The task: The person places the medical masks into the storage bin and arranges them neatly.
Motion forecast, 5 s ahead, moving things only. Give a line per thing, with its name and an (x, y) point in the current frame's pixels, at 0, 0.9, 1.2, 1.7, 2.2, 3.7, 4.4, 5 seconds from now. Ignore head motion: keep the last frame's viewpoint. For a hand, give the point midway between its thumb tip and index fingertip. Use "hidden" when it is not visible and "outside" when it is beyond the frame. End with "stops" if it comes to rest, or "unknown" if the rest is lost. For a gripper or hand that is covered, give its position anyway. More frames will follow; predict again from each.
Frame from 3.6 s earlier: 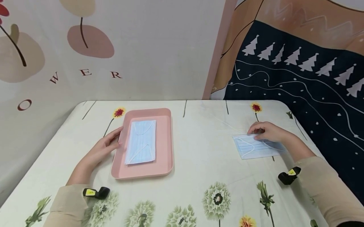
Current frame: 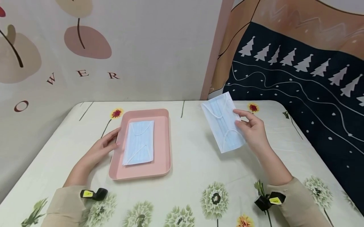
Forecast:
light blue medical mask: (225, 122) (192, 120) (181, 122) (161, 127) (149, 130) (138, 140) stops
right hand: (230, 115) (199, 113) (188, 116) (168, 121) (154, 123) (141, 131) (143, 137) (143, 139)

